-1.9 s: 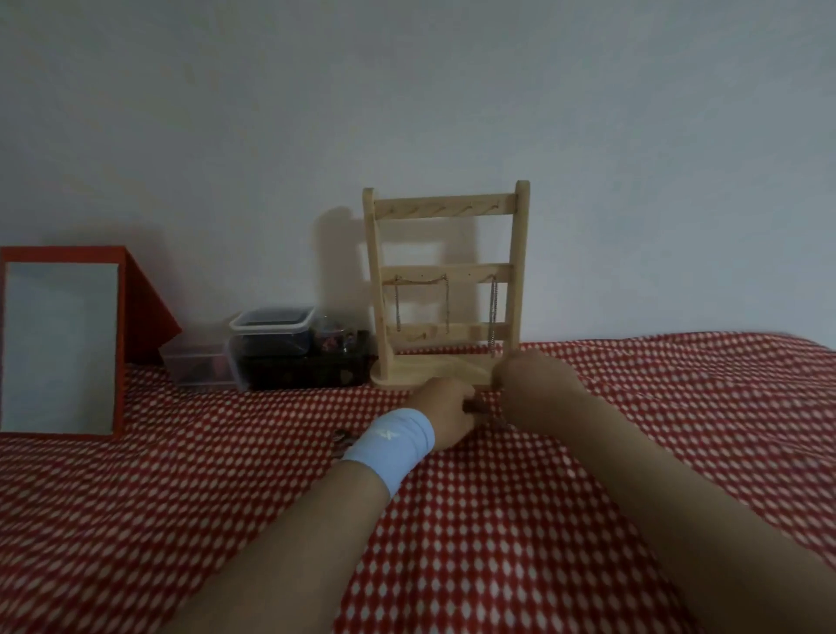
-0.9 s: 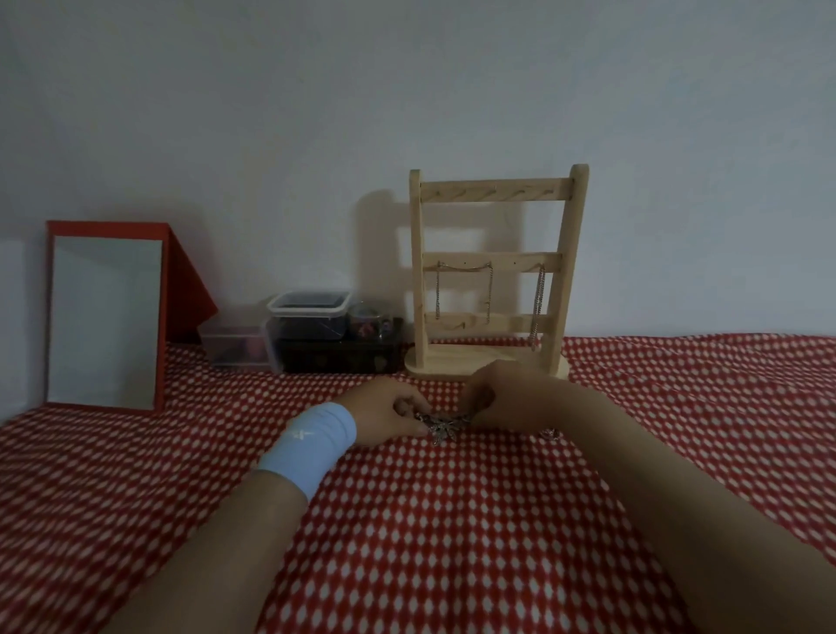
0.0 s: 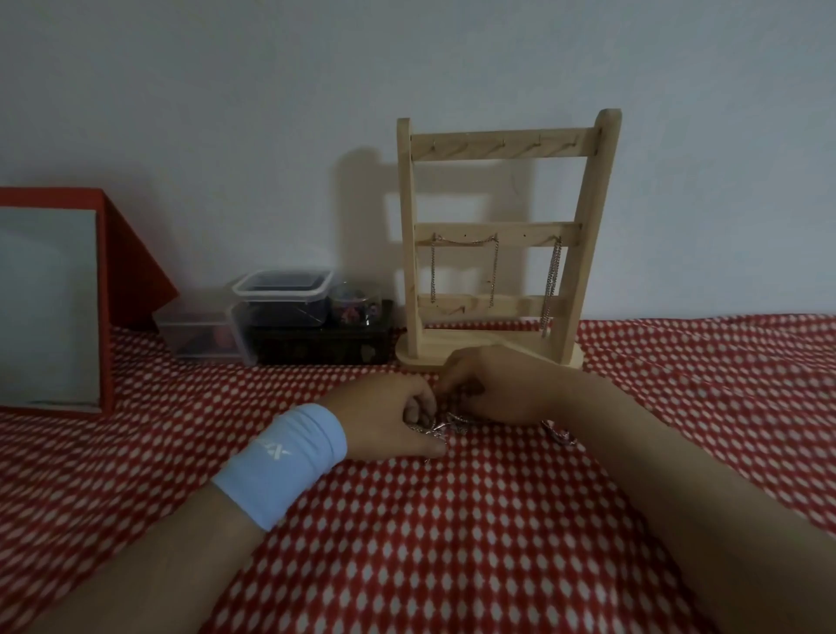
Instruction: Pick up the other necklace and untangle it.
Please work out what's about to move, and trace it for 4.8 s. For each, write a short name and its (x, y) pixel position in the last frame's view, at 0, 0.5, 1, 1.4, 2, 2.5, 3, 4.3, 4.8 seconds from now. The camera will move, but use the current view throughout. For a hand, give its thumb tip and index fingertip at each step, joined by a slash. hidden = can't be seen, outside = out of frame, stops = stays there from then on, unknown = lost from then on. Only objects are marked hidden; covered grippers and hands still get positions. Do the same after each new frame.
silver chain necklace with leaf pendant: (431, 426) (348, 451) (337, 457) (284, 460) (418, 407) (320, 449) (298, 457) (278, 463) (291, 457)
thin necklace with ring pendant: (559, 433) (490, 413) (466, 408) (483, 392) (469, 397) (461, 388) (452, 375) (478, 379) (472, 389)
left hand: (452, 446)/(441, 414) (368, 440)/(337, 425) (401, 405)/(400, 417) (284, 440)/(278, 435) (414, 388)/(412, 400) (385, 408)/(377, 392) (395, 368)/(401, 381) (381, 351)/(376, 387) (441, 403)/(445, 399)
right hand: (461, 403)/(427, 400) (478, 379)/(461, 375) (467, 390)/(463, 392) (504, 376)/(500, 374) (480, 384)/(463, 389) (466, 386)/(441, 375) (448, 354)/(447, 362) (446, 351)/(447, 366) (440, 340)/(451, 376)

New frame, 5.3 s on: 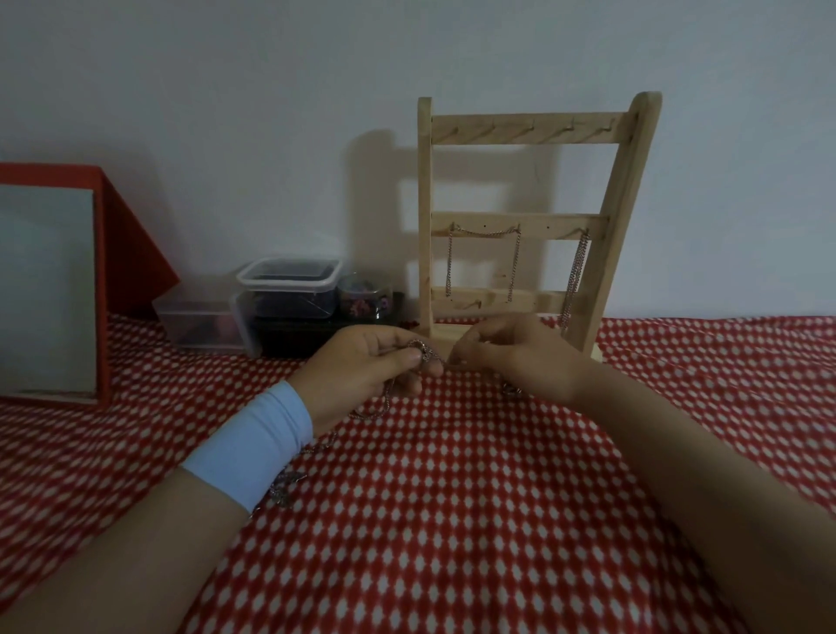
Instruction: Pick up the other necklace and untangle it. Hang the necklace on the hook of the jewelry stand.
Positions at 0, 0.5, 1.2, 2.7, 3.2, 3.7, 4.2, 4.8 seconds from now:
silver chain necklace with leaf pendant: (313, 451) (307, 467) hidden (290, 489) (320, 454) stops
thin necklace with ring pendant: (490, 379) (434, 352) (435, 355) (502, 374) (513, 350) (541, 326) (536, 243) (521, 161)
left hand: (418, 353)/(436, 355) (423, 351)/(429, 349) (423, 359)/(436, 368) (445, 351)/(463, 355) (391, 226)/(404, 223) (515, 236)/(536, 192) (490, 203)/(501, 220) (452, 110)/(464, 130)
right hand: (458, 345)/(451, 366) (444, 351)/(436, 356) (448, 336)/(438, 349) (472, 292)/(471, 322) (518, 278)/(537, 298) (497, 198)/(519, 137) (559, 145)/(605, 189) (561, 99)/(566, 112)

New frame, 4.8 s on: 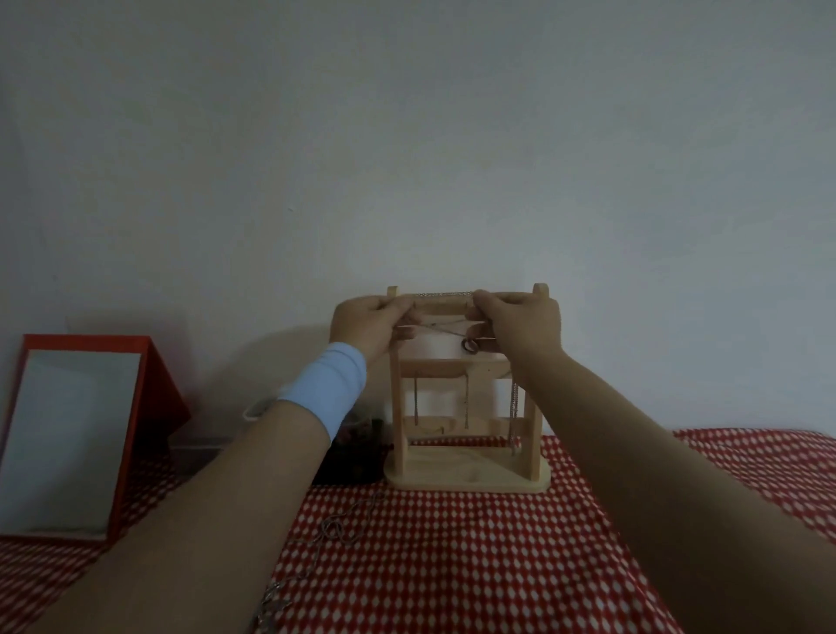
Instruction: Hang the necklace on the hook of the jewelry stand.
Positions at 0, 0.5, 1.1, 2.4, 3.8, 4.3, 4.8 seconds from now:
silver chain necklace with leaf pendant: (313, 549) (313, 549) (313, 549) outside (438, 507) (460, 484) (512, 455)
thin necklace with ring pendant: (457, 333) (461, 360) (445, 376) (445, 407) stops
left hand: (409, 301)/(418, 313) (418, 328)/(423, 344) (438, 379)/(442, 382) (315, 487)/(314, 507) (342, 277)/(352, 274) (475, 297)/(481, 276) (467, 317)/(482, 331)
right hand: (479, 296)/(482, 305) (461, 341)/(461, 337) (448, 376)/(448, 373) (367, 491)/(369, 507) (463, 356)/(462, 386) (456, 307)/(463, 256) (529, 308)/(564, 333)

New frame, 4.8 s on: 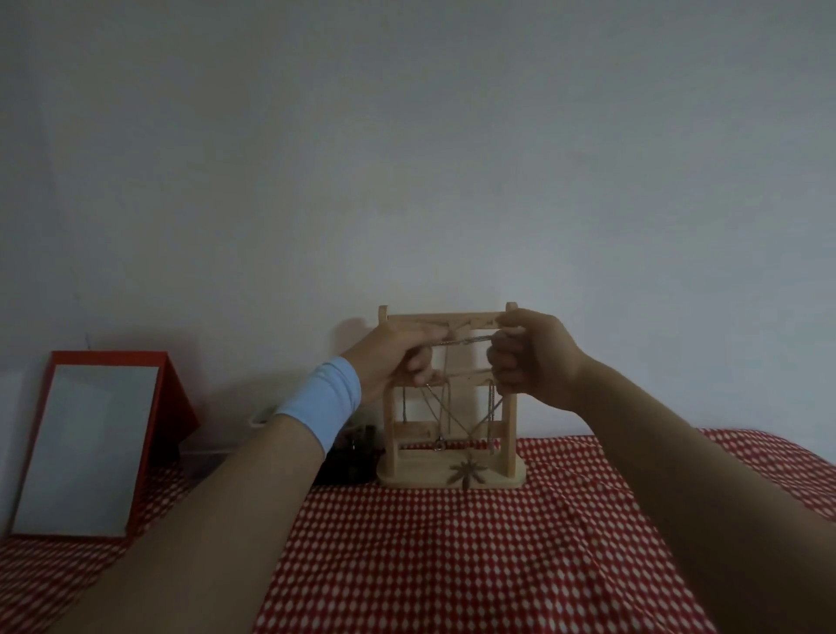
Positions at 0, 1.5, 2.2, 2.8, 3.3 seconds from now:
silver chain necklace with leaf pendant: (466, 429) (491, 388) (489, 386) (487, 385) (483, 390)
left hand: (445, 332)/(458, 343) (487, 376)/(472, 400) (482, 367)/(475, 395) (484, 369)/(477, 396) (469, 404)/(476, 409)
right hand: (496, 324)/(524, 344) (498, 377)/(503, 403) (491, 367)/(501, 398) (493, 378)/(491, 378) (492, 381)/(491, 388)

